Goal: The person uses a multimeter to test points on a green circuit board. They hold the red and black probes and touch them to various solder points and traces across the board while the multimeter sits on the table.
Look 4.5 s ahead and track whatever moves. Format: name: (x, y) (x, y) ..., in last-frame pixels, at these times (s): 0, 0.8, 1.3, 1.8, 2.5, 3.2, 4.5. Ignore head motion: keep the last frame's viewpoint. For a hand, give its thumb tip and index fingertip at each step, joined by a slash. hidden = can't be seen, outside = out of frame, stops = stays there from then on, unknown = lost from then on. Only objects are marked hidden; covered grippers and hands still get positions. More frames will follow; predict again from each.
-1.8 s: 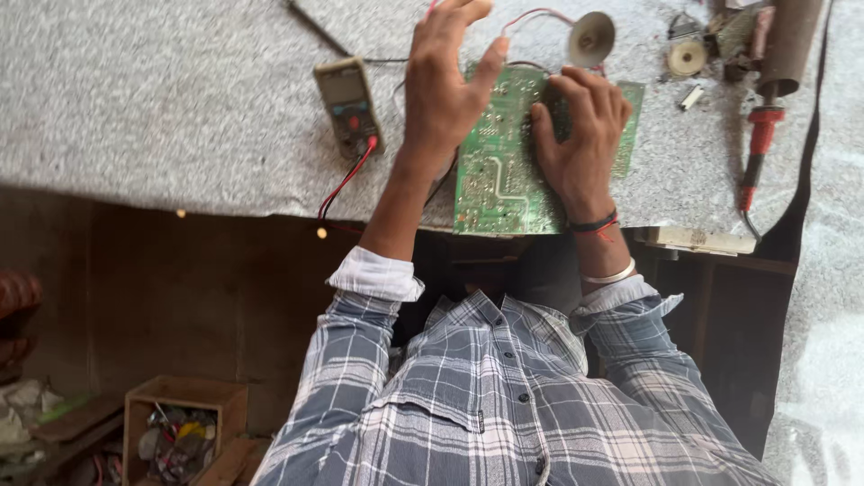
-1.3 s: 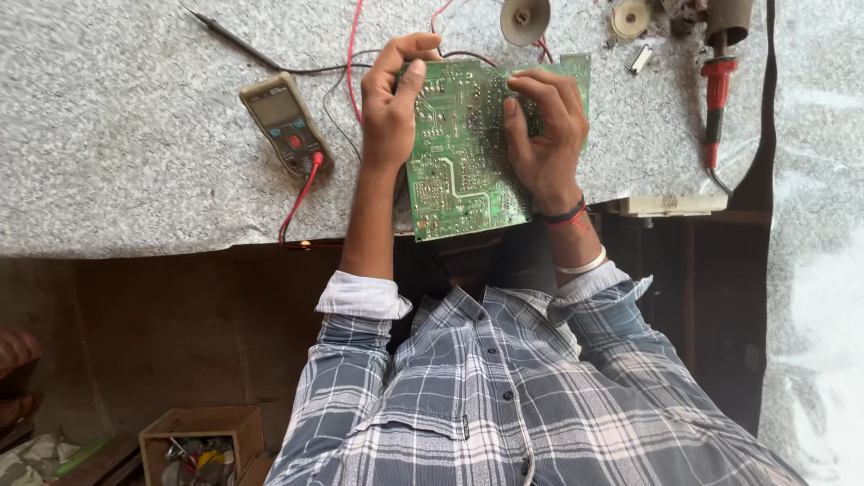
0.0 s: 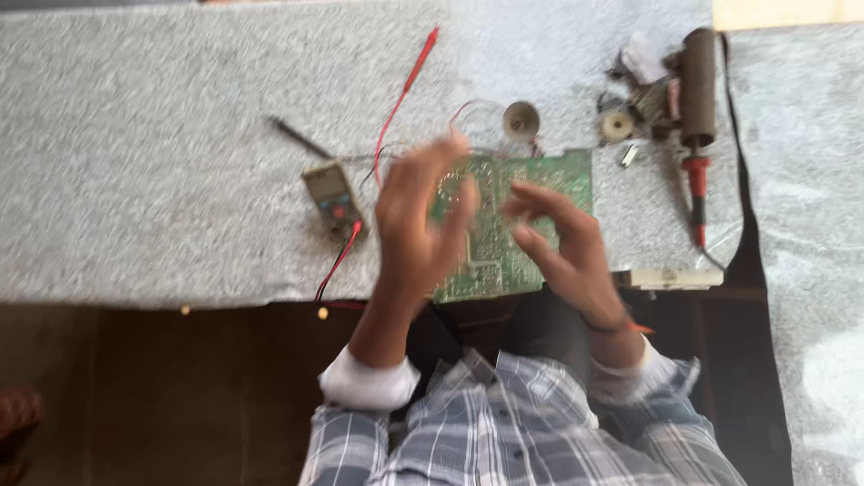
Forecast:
green circuit board: (502, 220) (502, 220) (502, 220) (502, 220) (502, 220) (506, 212) (497, 184)
left hand: (467, 190)/(458, 150) (531, 443)/(554, 386) unknown
right hand: (521, 231)/(525, 182) (826, 397)/(849, 303) (831, 378)/outside (832, 356)/outside (781, 346)/(810, 232) (490, 222)/(495, 174) (493, 203)/(508, 157)

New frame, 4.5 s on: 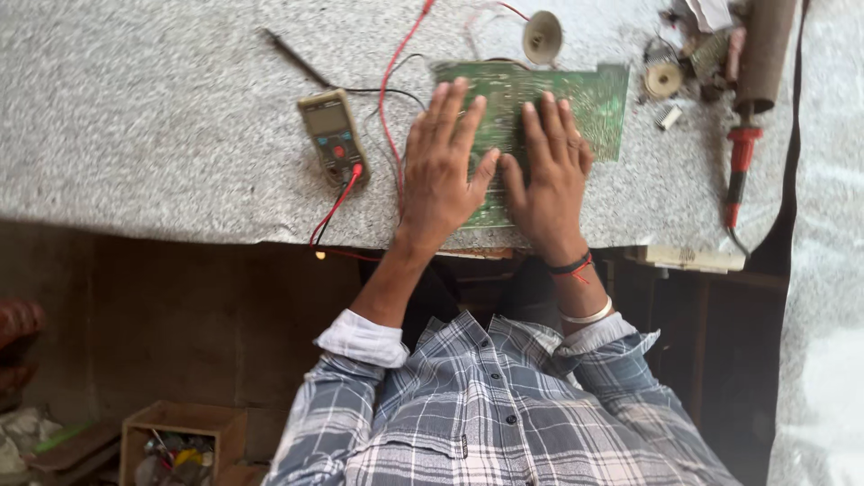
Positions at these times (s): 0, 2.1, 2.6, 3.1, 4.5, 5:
red multimeter probe: (428, 7) outside outside outside (516, 196) (538, 198)
black multimeter probe: (297, 59) outside outside outside (423, 139) (432, 155)
left hand: (498, 150)/(477, 90) (437, 8)/(422, 12) (442, 1)/(429, 9) (437, 22)/(425, 27) (460, 171)/(463, 149) (455, 175)/(459, 169)

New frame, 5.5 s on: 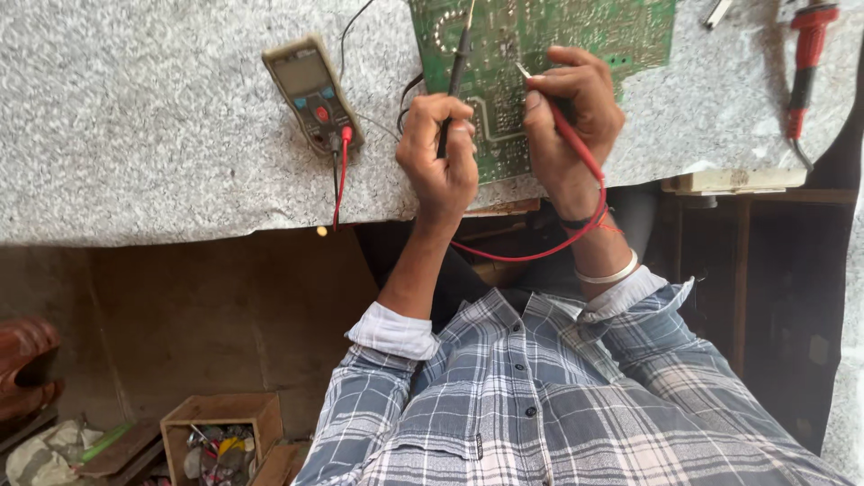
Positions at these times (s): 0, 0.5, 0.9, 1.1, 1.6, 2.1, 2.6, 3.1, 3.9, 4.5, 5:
red multimeter probe: (564, 127) (549, 117) (543, 112) (548, 118) (559, 135) (558, 134) (554, 132) (552, 130) (542, 129) (572, 127) (569, 154)
black multimeter probe: (455, 78) (460, 70) (457, 70) (463, 77) (439, 91) (441, 83) (439, 83) (439, 80) (415, 64) (484, 73) (428, 93)
left hand: (454, 118)/(462, 114) (456, 116)/(465, 112) (453, 117)/(463, 113) (455, 124)/(463, 121) (448, 137)/(455, 117) (435, 126)/(453, 119) (432, 123)/(449, 132) (421, 128)/(449, 115) (431, 94)/(425, 41) (478, 91)/(470, 72) (425, 97)/(425, 85)
right hand: (534, 93)/(537, 87) (524, 85)/(528, 76) (518, 84)/(525, 69) (525, 88)/(529, 74) (528, 101)/(533, 94) (525, 101)/(527, 95) (524, 101)/(528, 96) (527, 105)/(531, 91) (516, 103)/(523, 88) (546, 99)/(555, 78) (538, 119)/(543, 114)

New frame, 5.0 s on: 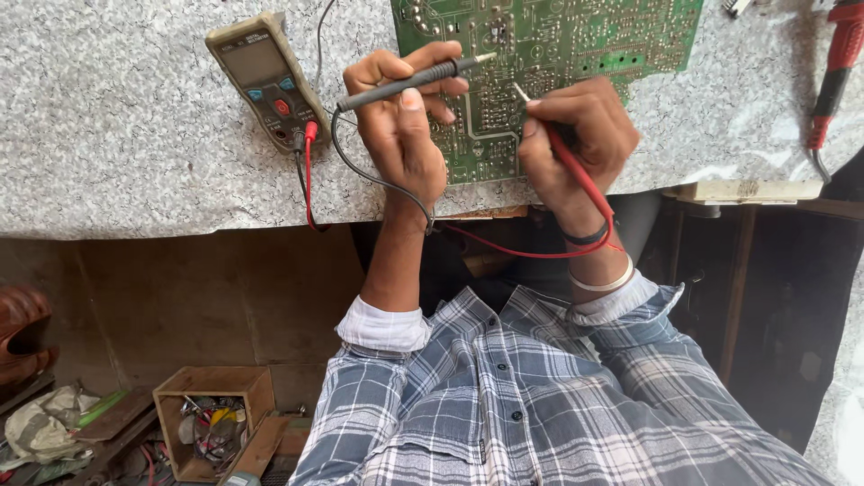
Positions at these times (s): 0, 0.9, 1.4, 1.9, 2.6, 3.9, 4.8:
red multimeter probe: (567, 157) (556, 125) (549, 120) (551, 113) (553, 120) (548, 76) (541, 77)
black multimeter probe: (409, 82) (421, 75) (426, 68) (427, 62) (437, 76) (432, 87) (429, 89)
left hand: (406, 87)/(405, 73) (441, 72)/(429, 64) (447, 66)/(435, 53) (446, 60)/(433, 48) (450, 71)/(442, 62) (451, 76)/(440, 61) (448, 83)/(439, 65)
right hand: (534, 115)/(540, 110) (525, 95)/(531, 83) (520, 81)/(526, 68) (522, 74)/(530, 58) (520, 83)/(527, 67) (525, 60)/(546, 35) (521, 62)/(539, 55)

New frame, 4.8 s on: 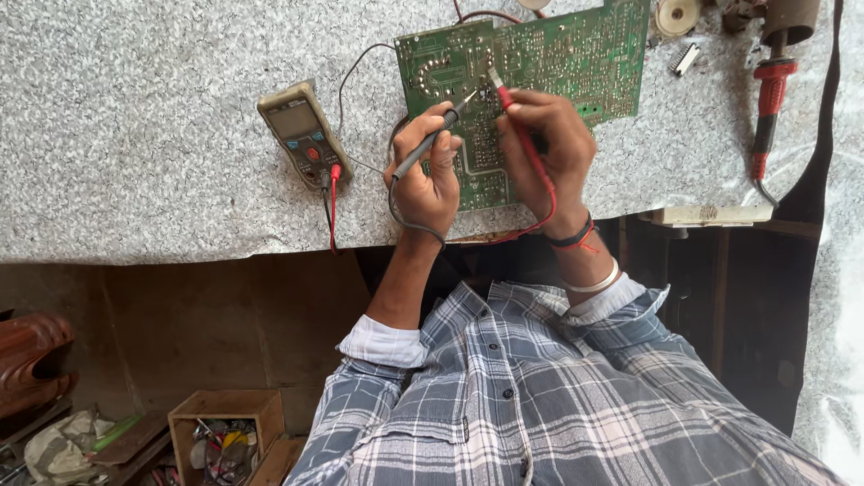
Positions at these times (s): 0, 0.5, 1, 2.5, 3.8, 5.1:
red multimeter probe: (520, 128) (527, 126) (525, 133) (515, 123) (523, 123) (532, 115)
right hand: (503, 117)/(517, 112) (504, 116)/(518, 109) (504, 119)/(519, 111) (501, 117)/(507, 97) (507, 114)/(514, 98) (512, 108)/(521, 88)

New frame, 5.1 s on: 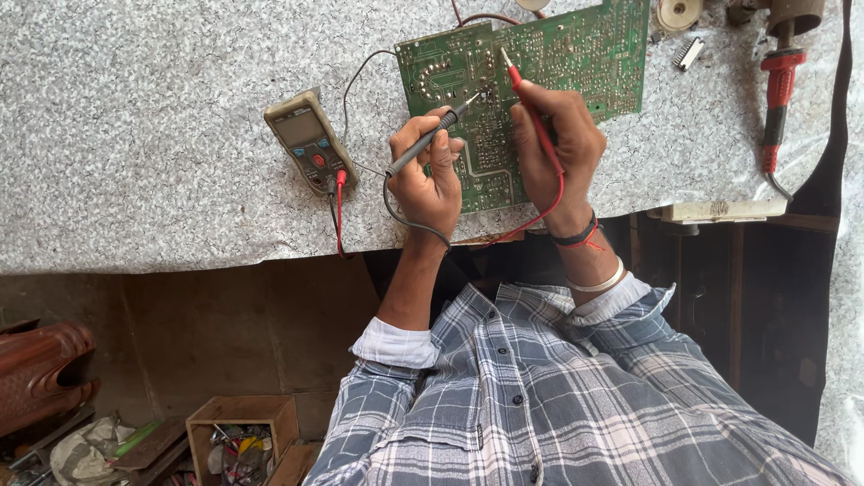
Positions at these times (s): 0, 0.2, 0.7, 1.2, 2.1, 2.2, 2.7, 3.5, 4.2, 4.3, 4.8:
red multimeter probe: (533, 115) (533, 111) (547, 75) (531, 79) (545, 107) (552, 109) (543, 110) (551, 118) (550, 121) stops
right hand: (512, 109)/(521, 89) (512, 110)/(522, 86) (529, 64)/(526, 37) (518, 66)/(509, 47) (530, 85)/(531, 73) (529, 88)/(529, 79) (527, 94)/(523, 83) (529, 93)/(525, 87) (527, 98)/(521, 91) (529, 96)/(522, 91) (532, 97)/(528, 91)

